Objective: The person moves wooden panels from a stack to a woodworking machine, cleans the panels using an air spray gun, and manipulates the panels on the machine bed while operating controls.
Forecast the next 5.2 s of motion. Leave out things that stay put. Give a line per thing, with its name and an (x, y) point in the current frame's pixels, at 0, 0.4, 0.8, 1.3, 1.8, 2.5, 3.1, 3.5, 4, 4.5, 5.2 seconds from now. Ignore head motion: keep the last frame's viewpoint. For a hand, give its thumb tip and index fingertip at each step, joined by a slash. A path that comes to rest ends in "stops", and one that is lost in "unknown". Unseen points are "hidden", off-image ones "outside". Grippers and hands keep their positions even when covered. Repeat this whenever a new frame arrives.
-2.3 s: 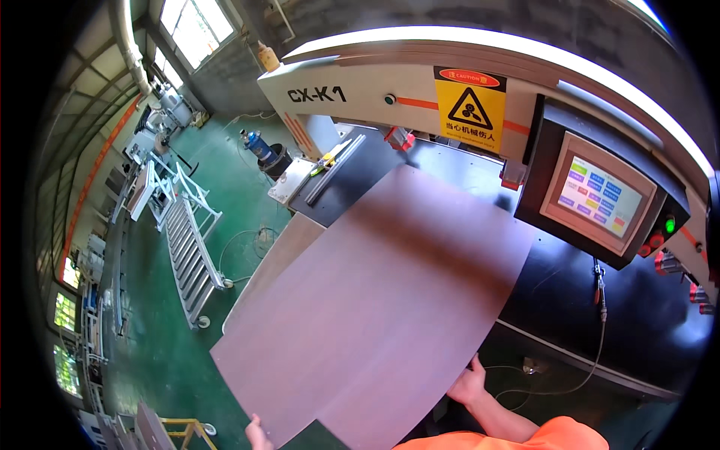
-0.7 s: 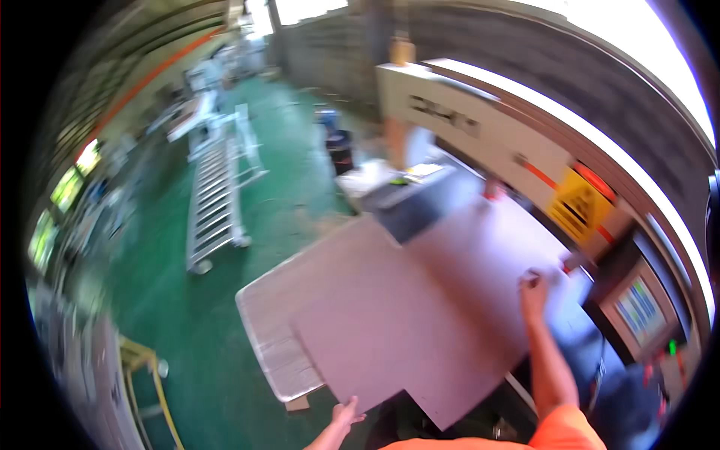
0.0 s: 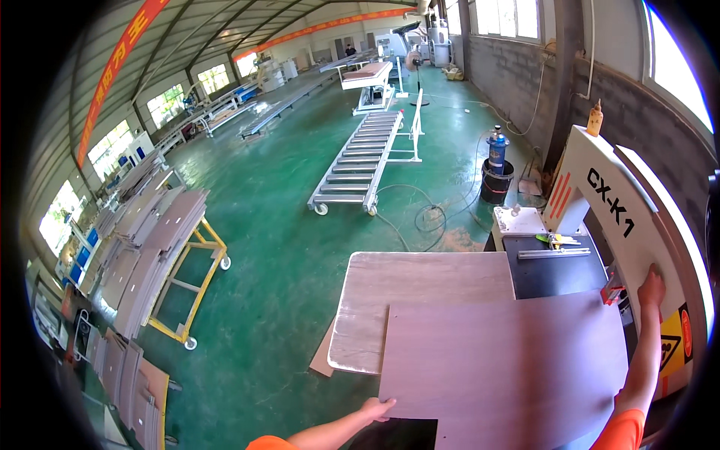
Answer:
left hand: (397, 399)/(390, 402) (399, 402)/(392, 409) (368, 399)/(369, 406) (351, 435)/(349, 436) outside/(428, 437) (344, 438)/(345, 430) (373, 445)/(377, 442) outside outside outside outside
right hand: (652, 282)/(656, 264) (547, 417)/(559, 405) outside unknown

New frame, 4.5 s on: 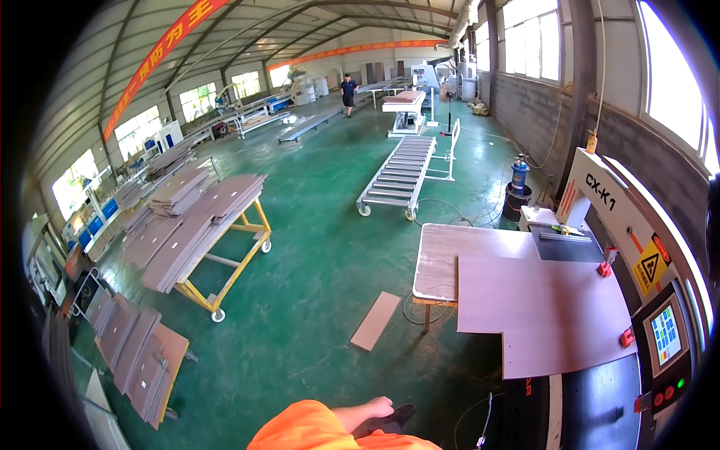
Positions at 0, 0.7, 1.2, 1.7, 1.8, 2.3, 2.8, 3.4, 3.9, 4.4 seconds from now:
air spray gun with hose: (481, 439) (488, 443) (492, 445) (494, 447) (507, 443) (453, 387) (348, 281) (342, 290) (343, 289) (423, 320)
left hand: (392, 411)/(392, 409) (401, 414)/(401, 411) (404, 413)/(404, 411) (399, 413)/(397, 411) (398, 415)/(398, 411) (402, 399)/(414, 393) (319, 314)/(319, 314) (310, 319)/(310, 319) (323, 318)/(322, 319) (387, 355)/(386, 357)
right hand: outside outside outside outside (496, 448)/outside (437, 387)/(435, 389) (481, 352)/(499, 362) (480, 350)/(501, 357) (509, 352)/(514, 349) (409, 321)/(416, 316)

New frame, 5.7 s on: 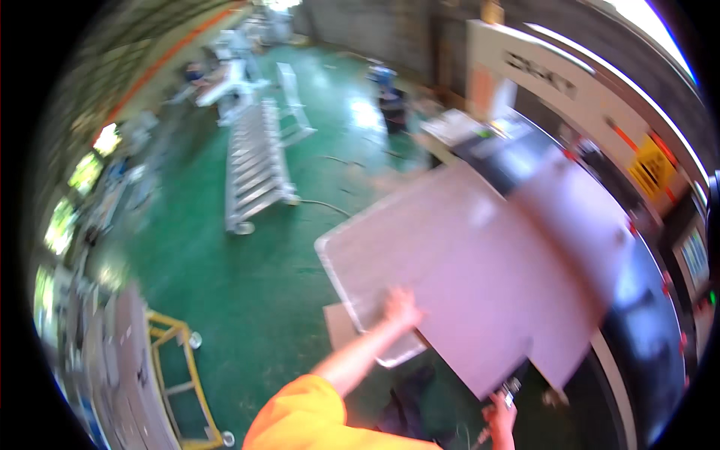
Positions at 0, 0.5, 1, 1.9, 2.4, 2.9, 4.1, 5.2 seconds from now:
notched wooden panel: (523, 270) (554, 315) (576, 343) (532, 306) (532, 256) (526, 252) (527, 226) (509, 238)
air spray gun with hose: (510, 389) (563, 440) outside (636, 299) (634, 289) (642, 244) (594, 247) (607, 158)
left hand: (426, 313)/(410, 289) (464, 407)/(455, 402) (520, 386)/(521, 384) (478, 391)/(478, 385) (531, 352)/(529, 355) (410, 378)/(406, 379) (457, 344)/(449, 351) (470, 340)/(458, 355)
right hand: (501, 397)/(498, 399) (551, 436)/(547, 439) outside (629, 314)/(630, 314) (634, 272)/(637, 271) (633, 246)/(637, 242) (584, 265)/(592, 254) (605, 155)/(604, 163)

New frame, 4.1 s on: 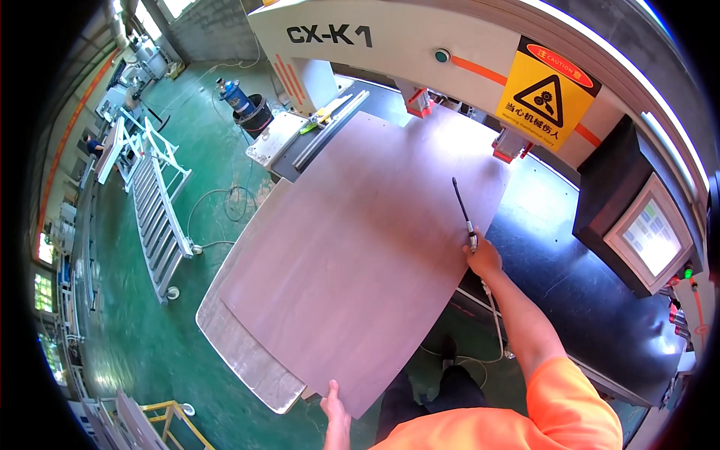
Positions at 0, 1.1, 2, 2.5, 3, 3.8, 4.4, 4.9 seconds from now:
notched wooden panel: (366, 236) (350, 258) (329, 242) (329, 242) hidden hidden hidden hidden
air spray gun with hose: (470, 231) (442, 114) (322, 270) (311, 290) hidden hidden hidden hidden
left hand: (334, 381)/(337, 383) (354, 368)/(356, 378) (312, 435)/(320, 439) (238, 446)/(245, 449) (202, 427)/(209, 429) (116, 338)/(119, 340) (112, 311)/(114, 313) (101, 286)/(102, 288)
right hand: (469, 247)/(480, 228) (442, 108)/(443, 121) (345, 281)/(349, 258) (287, 318)/(294, 302) (156, 334)/(154, 324) (145, 291)/(148, 290) (116, 257)/(117, 257) (106, 248)/(106, 247)

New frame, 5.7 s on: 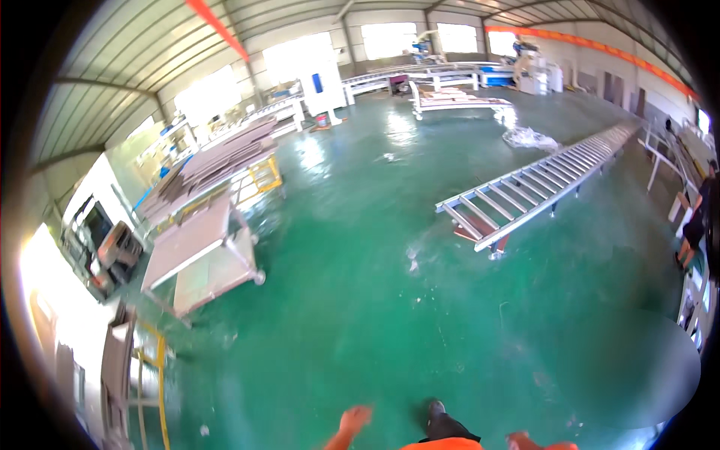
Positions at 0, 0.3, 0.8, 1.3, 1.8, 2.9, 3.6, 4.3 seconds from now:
left hand: (371, 411)/(369, 411) (346, 405)/(347, 407) (361, 224)/(361, 226) (372, 211)/(370, 215) (404, 147)/(402, 149) (462, 113)/(461, 115) (475, 120)/(475, 122) (498, 107)/(495, 107)
right hand: (510, 446)/(510, 444) (473, 324)/(472, 323) (457, 290)/(458, 291) (440, 186)/(439, 188) (450, 174)/(450, 175) (482, 134)/(482, 135) (509, 120)/(509, 121) (525, 114)/(525, 115)

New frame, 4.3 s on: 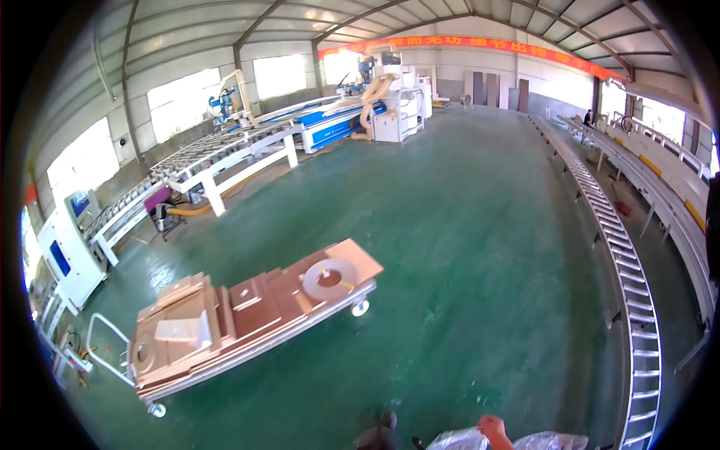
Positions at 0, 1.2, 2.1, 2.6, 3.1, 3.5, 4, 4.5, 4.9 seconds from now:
left hand: outside (481, 152)/(482, 148) (477, 120)/(478, 118) (482, 116)/(484, 115) (478, 108)/(479, 107) (480, 106)/(482, 105) (475, 100)/(475, 99) (476, 101)/(477, 100) (470, 95)/(470, 94)
right hand: (485, 423)/(482, 423) (472, 157)/(472, 159) (472, 129)/(472, 128) (481, 124)/(481, 124) (475, 114)/(475, 114) (480, 111)/(480, 111) (471, 106)/(471, 106) (474, 105)/(474, 105) (466, 98)/(466, 98)

